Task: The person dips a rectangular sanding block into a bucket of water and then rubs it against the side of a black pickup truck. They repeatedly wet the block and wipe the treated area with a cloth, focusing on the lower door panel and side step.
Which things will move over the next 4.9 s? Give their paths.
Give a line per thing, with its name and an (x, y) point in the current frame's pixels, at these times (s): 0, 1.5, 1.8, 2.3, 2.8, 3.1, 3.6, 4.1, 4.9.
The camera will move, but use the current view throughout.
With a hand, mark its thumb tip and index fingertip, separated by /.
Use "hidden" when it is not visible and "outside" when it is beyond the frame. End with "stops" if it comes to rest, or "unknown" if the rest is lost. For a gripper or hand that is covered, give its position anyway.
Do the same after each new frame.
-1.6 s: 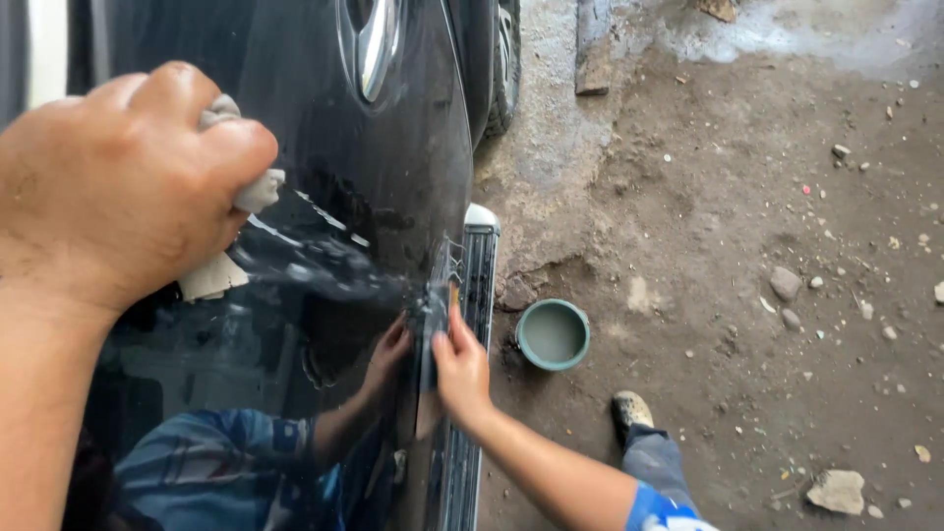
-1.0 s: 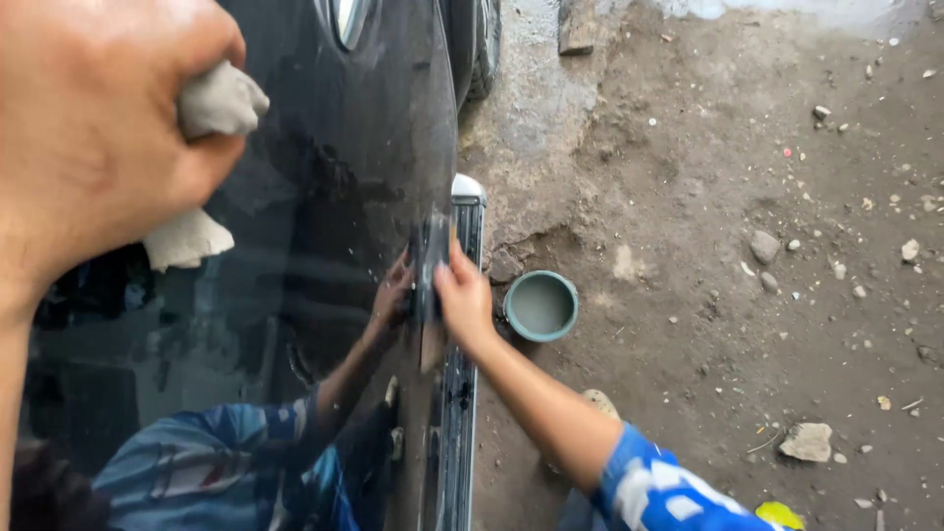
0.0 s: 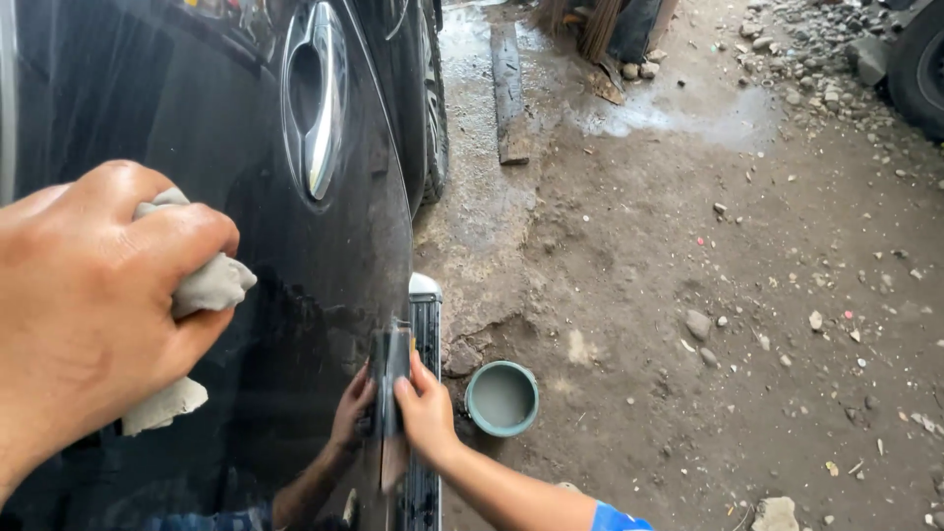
sanding block wrapped in dark sandpaper: (397, 383) (401, 380) (399, 401) (408, 377) (399, 407) (398, 384) (402, 402) (403, 347) (393, 377)
light gray cloth: (192, 302) (141, 251) (141, 256) (173, 246) (163, 183) (90, 176) (66, 185) (68, 202) (85, 196)
left hand: (373, 385)/(374, 361) (378, 384)/(373, 355) (374, 411)/(370, 379) (386, 386)/(385, 360) (376, 402)/(371, 373) (373, 385)/(368, 355) (372, 399)/(368, 369) (368, 365)/(365, 339) (363, 384)/(360, 354)
right hand: (399, 390)/(404, 356) (402, 387)/(416, 350) (402, 405)/(415, 368) (406, 395)/(420, 363) (404, 404)/(420, 367) (403, 391)/(418, 356) (403, 392)/(416, 359) (401, 365)/(416, 332) (395, 377)/(413, 342)

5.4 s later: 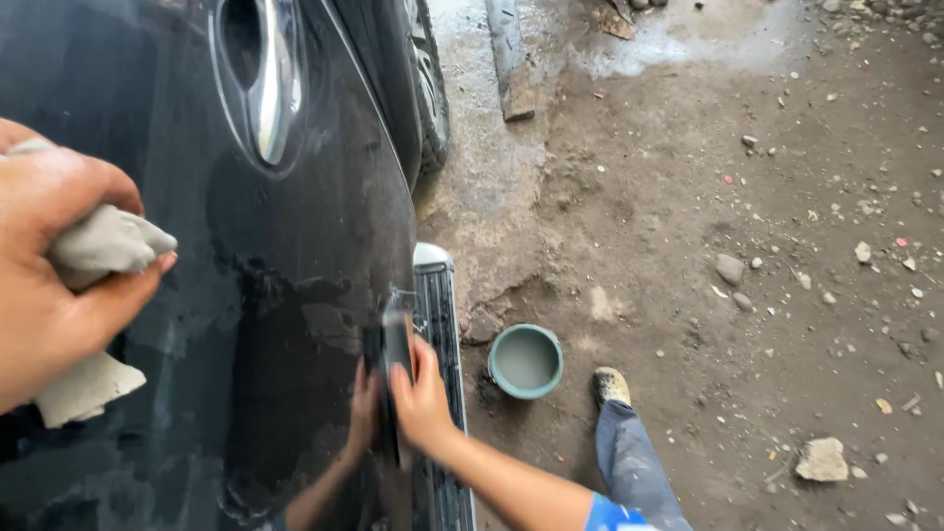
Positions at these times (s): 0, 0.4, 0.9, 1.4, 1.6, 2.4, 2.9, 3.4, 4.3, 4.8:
sanding block wrapped in dark sandpaper: (398, 361) (392, 350) (385, 381) (394, 362) (380, 397) (394, 350) (382, 344) (387, 361) (387, 356) (389, 377)
light gray cloth: (96, 273) (74, 273) (77, 249) (64, 263) (49, 255) (31, 205) (23, 201) (30, 217) (216, 388) (211, 348)
left hand: (372, 384)/(369, 358) (365, 383)/(361, 358) (359, 395)/(354, 369) (366, 381)/(363, 359) (357, 395)/(356, 368) (372, 363)/(370, 340) (366, 361)/(360, 332) (370, 378)/(362, 351) (380, 396)/(365, 362) (362, 403)/(356, 377)
right hand: (391, 374)/(411, 341) (388, 365)/(406, 338) (386, 376)/(405, 343) (387, 376)/(406, 346) (385, 385)/(405, 352) (390, 357)/(409, 329) (383, 350)/(405, 316) (385, 367)/(406, 328) (385, 357)/(405, 331) (385, 382)/(408, 347)

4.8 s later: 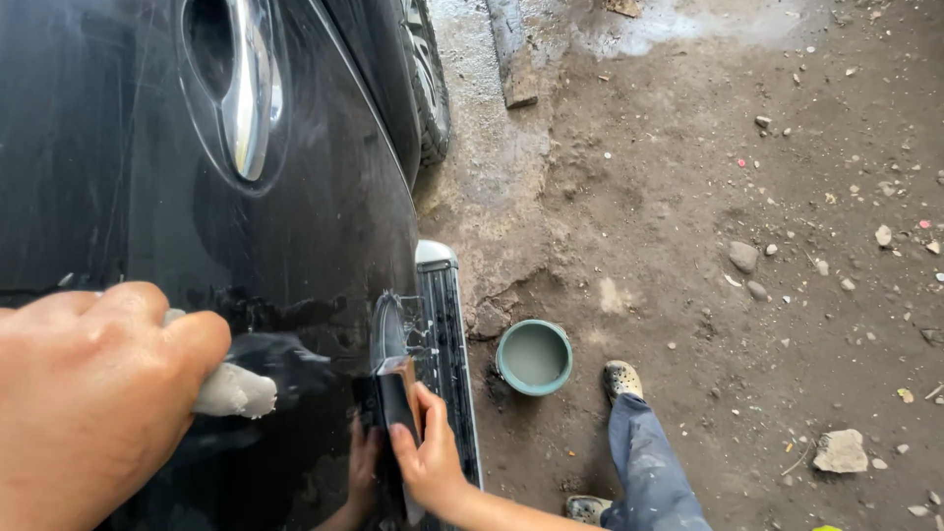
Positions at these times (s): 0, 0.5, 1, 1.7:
sanding block wrapped in dark sandpaper: (400, 417) (404, 376) (387, 432) (399, 404)
light gray cloth: (221, 383) (191, 397) (156, 401) (183, 376)
left hand: (372, 436)/(366, 408) (377, 422)/(375, 392) (379, 447)/(360, 405) (380, 407)/(374, 373)
right hand: (395, 423)/(418, 385) (397, 387)/(417, 358) (388, 442)/(412, 396) (394, 406)/(416, 373)

